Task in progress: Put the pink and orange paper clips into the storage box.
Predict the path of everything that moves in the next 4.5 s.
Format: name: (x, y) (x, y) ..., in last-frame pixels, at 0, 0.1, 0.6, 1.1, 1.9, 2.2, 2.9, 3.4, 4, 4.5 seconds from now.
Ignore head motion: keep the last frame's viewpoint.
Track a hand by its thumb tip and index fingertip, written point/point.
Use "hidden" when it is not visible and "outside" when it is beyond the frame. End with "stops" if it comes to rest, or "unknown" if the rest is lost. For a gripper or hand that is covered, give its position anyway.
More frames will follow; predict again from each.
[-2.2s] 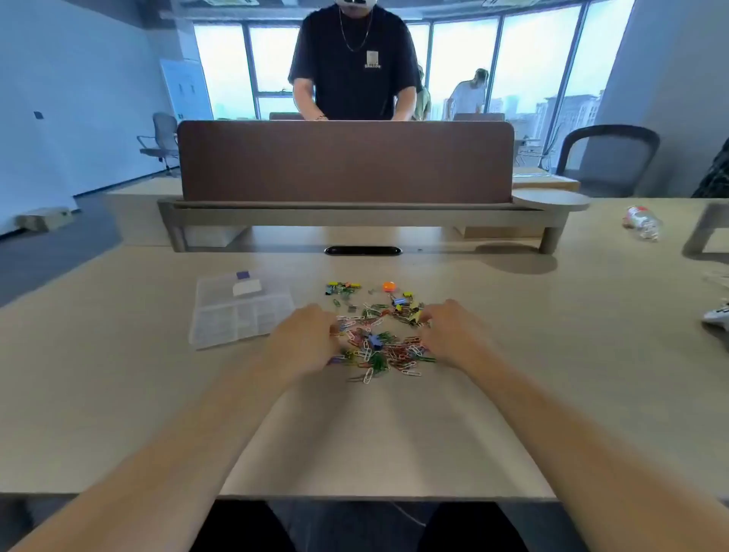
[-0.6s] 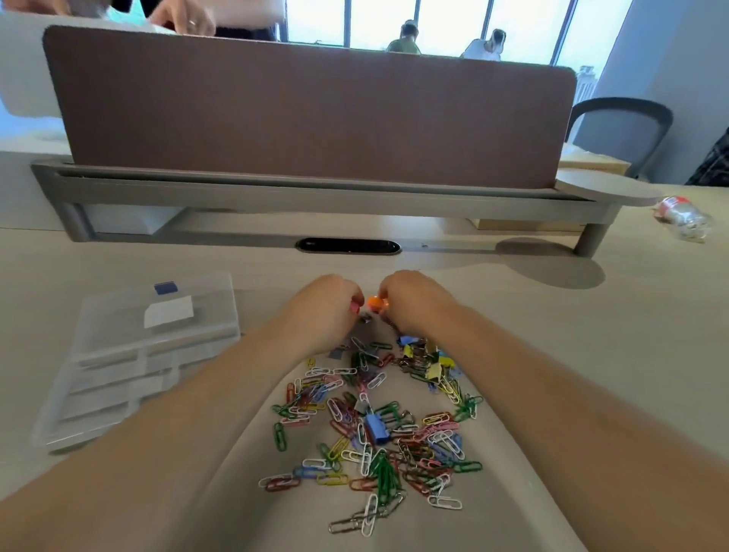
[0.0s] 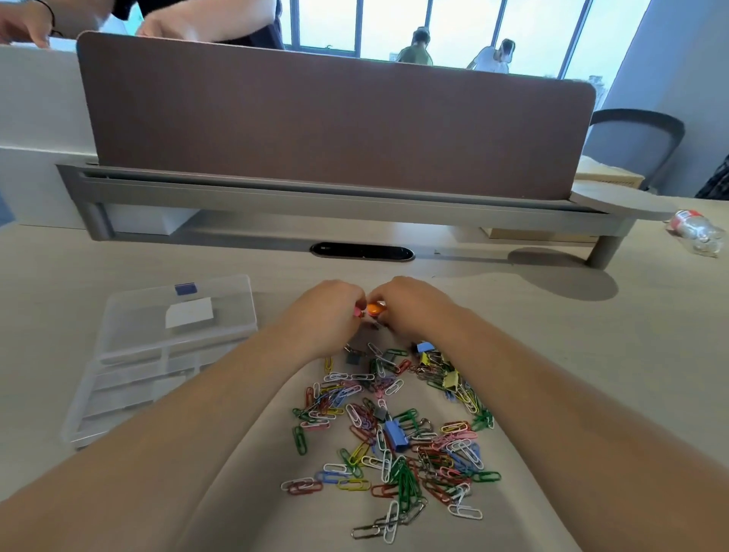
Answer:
orange round-headed clip: (375, 310) (376, 309) (375, 307) (251, 322) (211, 326) (216, 327) (220, 328) (214, 331) (205, 341) (203, 344)
large pink round-headed clip: (358, 312) (358, 313) (321, 319) (182, 330) (144, 344) (146, 351) (163, 355) (162, 357) (153, 353) hidden
left hand: (352, 308)/(363, 307) (354, 308)/(364, 305) (328, 316)/(338, 307) (203, 323)/(219, 306) (168, 336)/(186, 325) (170, 344)/(189, 330) (198, 350)/(186, 353) (177, 345)/(193, 328) (175, 340)/(186, 332) (170, 341)/(173, 339)
right hand: (395, 324)/(373, 318) (387, 319)/(376, 310) (367, 322)/(377, 308) (239, 341)/(245, 315) (199, 340)/(199, 318) (201, 345)/(204, 322) (209, 341)/(212, 323) (200, 345)/(205, 324) (191, 350)/(201, 323) (189, 349)/(203, 335)

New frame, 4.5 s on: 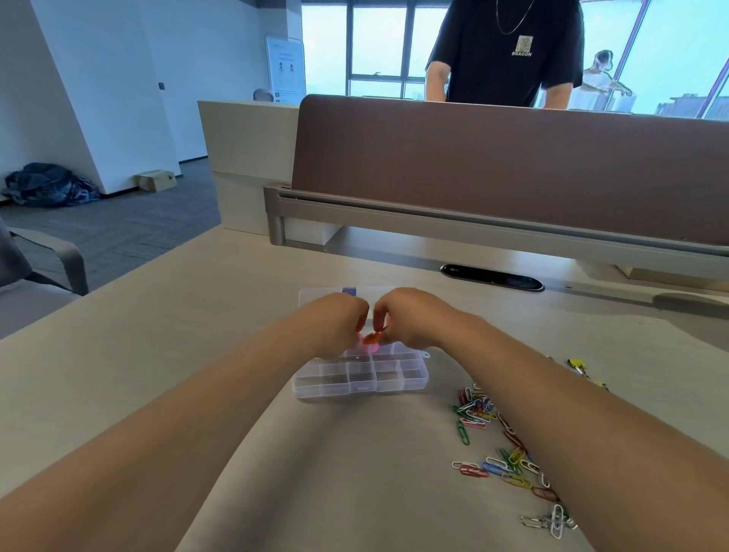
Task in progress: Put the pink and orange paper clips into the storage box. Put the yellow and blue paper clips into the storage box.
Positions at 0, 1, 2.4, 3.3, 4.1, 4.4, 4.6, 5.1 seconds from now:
blue binder clip: hidden hidden hidden hidden (529, 383) (529, 374) (530, 368) (512, 355)
left hand: (355, 331)/(358, 330) (373, 338)/(388, 326) (431, 334)/(441, 333) (571, 459)/(554, 433) (536, 389)/(542, 375) (529, 377)/(546, 368) (527, 375)/(545, 370) (510, 358)/(527, 350)
right hand: (370, 340)/(376, 331) (387, 335)/(391, 323) (451, 337)/(451, 339) (624, 429)/(617, 438) (556, 364)/(575, 373) (575, 376)/(592, 385) (578, 378)/(593, 390) (555, 366)/(565, 374)

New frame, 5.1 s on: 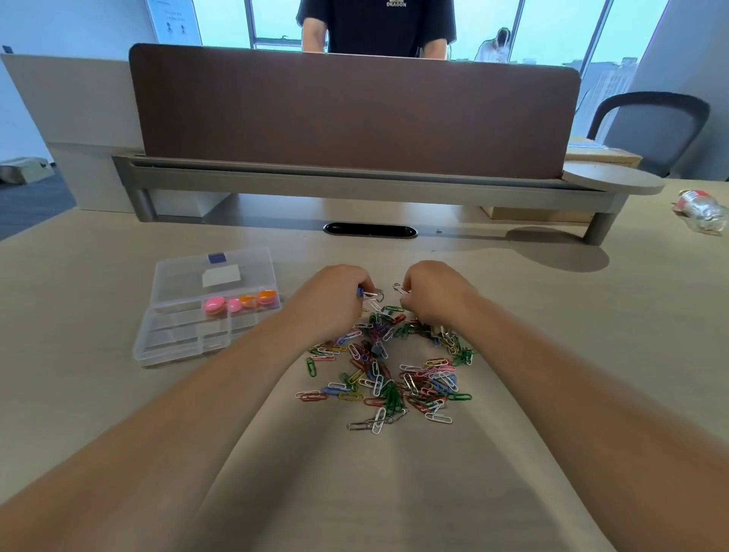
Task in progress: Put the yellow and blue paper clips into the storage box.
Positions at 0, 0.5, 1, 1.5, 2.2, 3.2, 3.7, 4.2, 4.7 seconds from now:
blue binder clip: (362, 293) (334, 265) (347, 268) (361, 271) hidden hidden hidden hidden hidden
yellow binder clip: hidden hidden hidden (438, 328) (438, 328) (428, 323) (423, 320) (414, 317) (413, 321)
second yellow binder clip: hidden hidden hidden hidden (439, 298) (474, 301) (468, 302) (455, 306) (453, 308)
left hand: (354, 293)/(372, 285) (321, 270)/(332, 264) (330, 275)/(330, 269) (361, 267)/(364, 267) (419, 301)/(420, 296) (453, 331)/(440, 322) (432, 323)/(426, 310) (399, 330)/(426, 316) (413, 336)/(421, 314)
right hand: (402, 297)/(412, 302) (374, 265)/(381, 272) (361, 269)/(358, 264) (412, 259)/(397, 258) (438, 307)/(442, 301) (486, 301)/(479, 307) (467, 302)/(462, 305) (454, 307)/(452, 311) (450, 307)/(448, 311)

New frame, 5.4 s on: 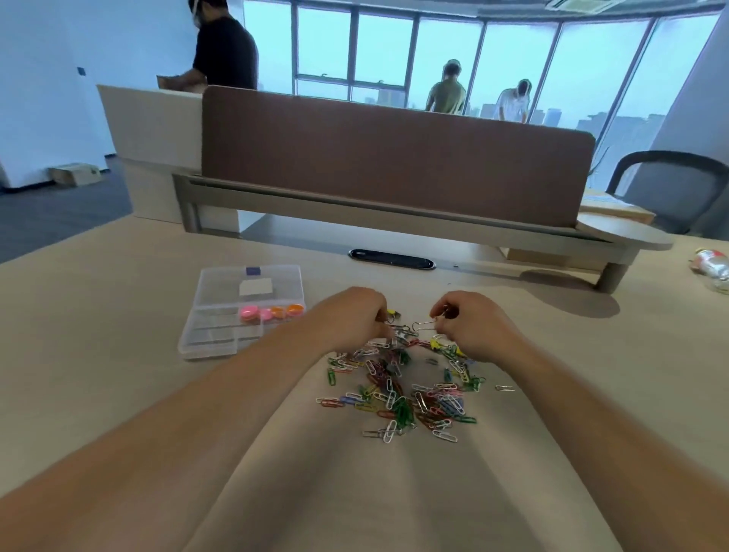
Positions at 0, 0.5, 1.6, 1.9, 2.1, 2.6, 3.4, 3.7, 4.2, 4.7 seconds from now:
blue binder clip: hidden (269, 291) hidden hidden hidden hidden (266, 295) (271, 297) (270, 300) (266, 314)
second blue binder clip: hidden hidden hidden hidden hidden hidden (293, 296) (297, 298) (302, 311) (296, 317)
yellow binder clip: (388, 327) (287, 305) (278, 316) (276, 318) (275, 320) (273, 320) (273, 320) (273, 320) hidden hidden
second yellow binder clip: (435, 323) (320, 295) (296, 312) (296, 317) (296, 321) (297, 318) (297, 318) (297, 318) (297, 318) hidden
left hand: (395, 329)/(381, 322) (276, 305)/(268, 294) (273, 301)/(271, 306) (268, 308)/(268, 318) (267, 308)/(269, 314) (255, 304)/(263, 293) (264, 303)/(276, 288) (266, 302)/(278, 295) (274, 305)/(273, 293) (268, 316)/(263, 308)
right hand: (436, 319)/(431, 315) (322, 291)/(322, 285) (297, 307)/(296, 307) (296, 312)/(295, 308) (295, 310)/(293, 304) (306, 288)/(300, 290) (292, 299)/(296, 296) (298, 296)/(297, 287) (296, 299)/(293, 299) (291, 305)/(289, 304)

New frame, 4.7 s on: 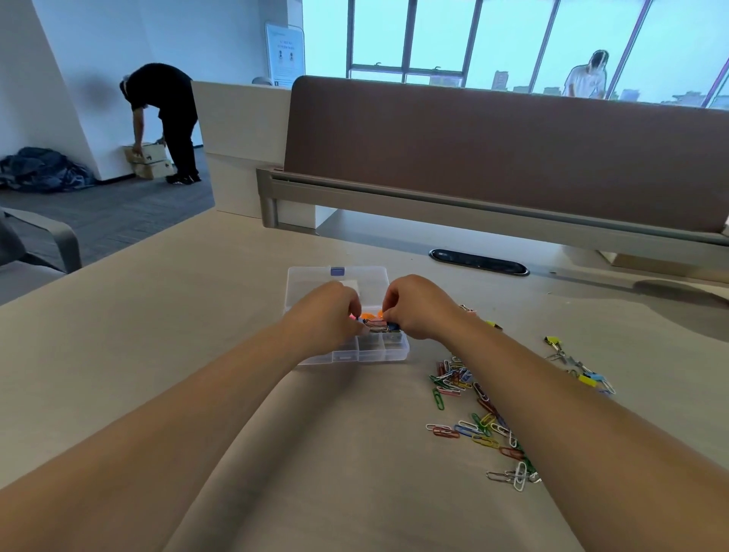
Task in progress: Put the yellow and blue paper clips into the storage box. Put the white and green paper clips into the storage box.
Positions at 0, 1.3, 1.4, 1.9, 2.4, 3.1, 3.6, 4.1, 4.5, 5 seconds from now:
left hand: (365, 325)/(358, 315) (499, 374)/(494, 376) (513, 392)/(509, 392) (496, 396)/(492, 397) (529, 398)/(511, 387) (496, 371)/(498, 363) (476, 359)/(479, 360) (472, 350)/(474, 346) (479, 334)/(486, 332) (489, 335)/(502, 336)
right hand: (387, 313)/(383, 311) (532, 370)/(530, 384) (556, 394)/(550, 404) (540, 419)/(540, 412) (537, 375)/(528, 379) (531, 361)/(522, 359) (498, 358)/(483, 353) (478, 351)/(477, 350) (532, 336)/(518, 325) (523, 339)/(514, 332)

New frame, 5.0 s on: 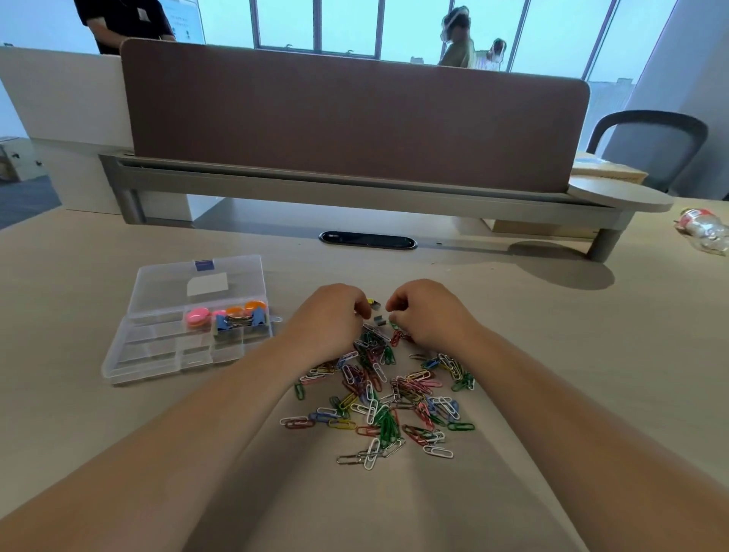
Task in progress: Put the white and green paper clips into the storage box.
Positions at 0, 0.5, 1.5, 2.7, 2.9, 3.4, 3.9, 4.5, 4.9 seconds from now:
small dark gray binder clip: (379, 321) (376, 310) hidden (480, 321) (479, 319) (483, 319) hidden hidden hidden
left hand: (356, 312)/(370, 311) (345, 293)/(359, 297) (344, 296)/(359, 298) (438, 317)/(451, 315) (438, 317)/(449, 317) (442, 297)/(438, 314) (377, 324)/(396, 333) (311, 307)/(323, 317) (313, 301)/(324, 292)
right hand: (392, 311)/(387, 305) (376, 306)/(378, 305) (385, 309)/(386, 311) (474, 314)/(465, 318) (472, 313)/(465, 317) (479, 311)/(465, 315) (454, 344)/(431, 344) (360, 332)/(355, 338) (362, 300)/(349, 291)

